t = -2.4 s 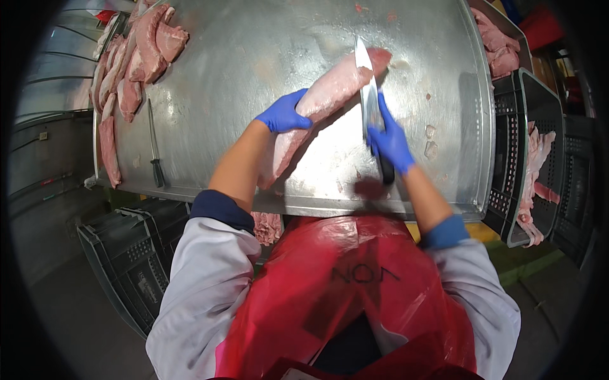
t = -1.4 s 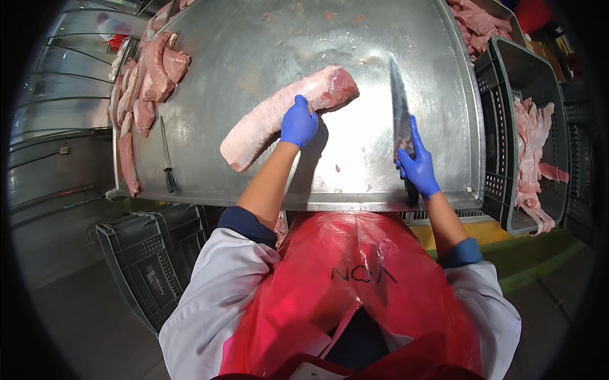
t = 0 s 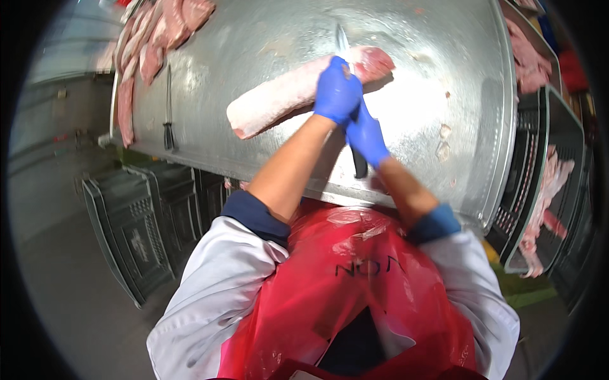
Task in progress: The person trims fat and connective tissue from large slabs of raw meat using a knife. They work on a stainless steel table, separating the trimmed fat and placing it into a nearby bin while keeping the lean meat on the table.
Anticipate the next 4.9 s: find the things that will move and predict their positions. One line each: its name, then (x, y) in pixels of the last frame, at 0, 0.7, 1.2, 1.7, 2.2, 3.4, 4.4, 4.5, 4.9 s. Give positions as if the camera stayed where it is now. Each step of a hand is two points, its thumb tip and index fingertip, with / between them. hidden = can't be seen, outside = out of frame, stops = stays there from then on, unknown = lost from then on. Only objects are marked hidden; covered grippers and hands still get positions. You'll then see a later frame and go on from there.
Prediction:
large black-handled knife: (344, 51) (335, 108) (301, 73) (281, 119) (264, 144) (445, 158) (365, 83) (367, 56) (362, 81)
long slab of pork loin: (304, 87) (288, 94) (275, 90) (264, 94) (238, 99) hidden (298, 76) stops
long strip of fat: hidden (338, 76) (314, 70) (302, 70) (270, 85) hidden hidden hidden hidden
left hand: (351, 72)/(345, 70) (376, 69)/(369, 65) (379, 53)/(368, 44) (401, 30)/(378, 21) (397, 40)/(357, 10) unknown
right hand: (348, 114)/(359, 82) (330, 119)/(337, 94) (306, 108)/(313, 84) (281, 137)/(285, 114) (264, 151)/(268, 125) (433, 162)/(453, 134) (362, 96)/(378, 69) (362, 81)/(378, 54) (361, 96)/(373, 66)

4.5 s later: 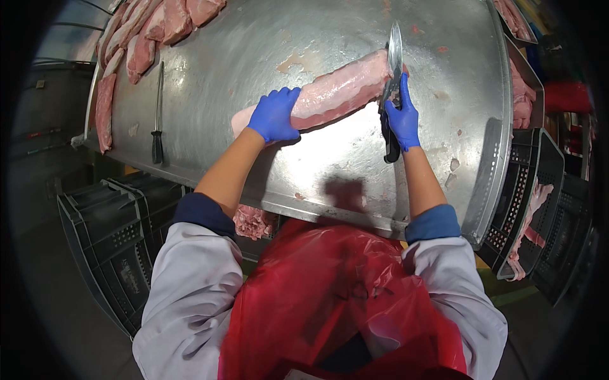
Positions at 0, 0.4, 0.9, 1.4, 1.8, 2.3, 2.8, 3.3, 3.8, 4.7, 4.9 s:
large black-handled knife: (392, 87) (385, 112) (406, 179) (386, 80) (372, 87) (355, 139) (335, 96) (317, 145) (282, 120) (213, 97) (250, 214)
long slab of pork loin: (319, 99) (320, 101) (326, 104) (309, 101) (328, 101) (332, 102) (313, 105) (295, 112) (279, 122) (300, 83) (302, 79)
wide strip of fat: hidden hidden hidden hidden hidden (348, 73) (359, 80) (338, 90) (316, 92) hidden hidden
left hand: (297, 132)/(297, 90) (293, 133)/(300, 92) (325, 124)/(317, 88) (360, 71)/(348, 74) (364, 73)/(355, 73) (359, 58)/(359, 60) (407, 79)/(399, 78) (421, 74)/(412, 70) (434, 72)/(424, 67) unknown
right hand: (385, 112)/(401, 87) (382, 127)/(396, 98) (403, 202)/(418, 172) (383, 101)/(399, 76) (370, 112)/(379, 81) (357, 148)/(362, 112) (335, 129)/(335, 112) (317, 160)/(328, 129) (283, 133)/(287, 116) (246, 174)/(232, 153) (287, 223)/(256, 194)

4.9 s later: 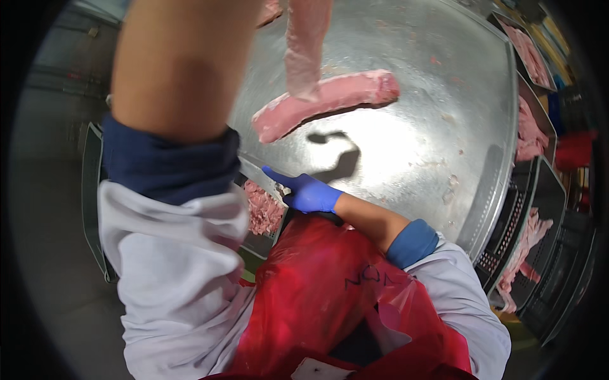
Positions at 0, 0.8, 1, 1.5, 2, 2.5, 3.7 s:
large black-handled knife: (263, 179) (446, 199) (447, 201) (410, 92) (403, 142) (434, 129) (369, 126)
long slab of pork loin: (325, 100) (325, 100) (305, 91) (344, 139) (352, 149) (361, 138) (341, 138)
right hand: (292, 195)/(273, 163) (435, 214)/(455, 190) (437, 219)/(457, 197) (407, 102)/(419, 82) (404, 158)/(413, 131) (426, 139)/(444, 123) (368, 140)/(374, 115)

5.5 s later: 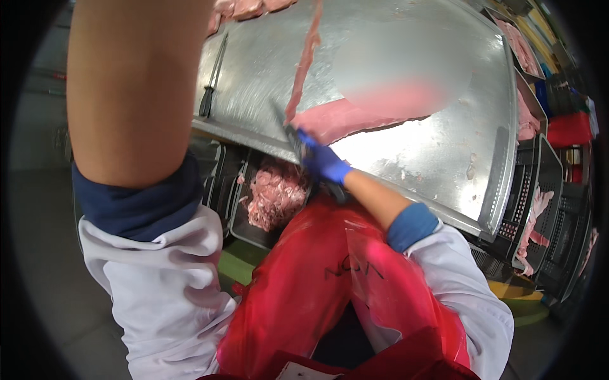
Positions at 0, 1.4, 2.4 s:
large black-handled knife: (296, 144) (439, 84) (431, 113)
long slab of pork loin: (366, 112) (390, 116) (431, 121)
left hand: (185, 36)/(181, 11) (387, 139)/(377, 108) (359, 116)/(356, 106)
right hand: (307, 155)/(303, 124) (437, 90)/(448, 75) (441, 132)/(436, 105)

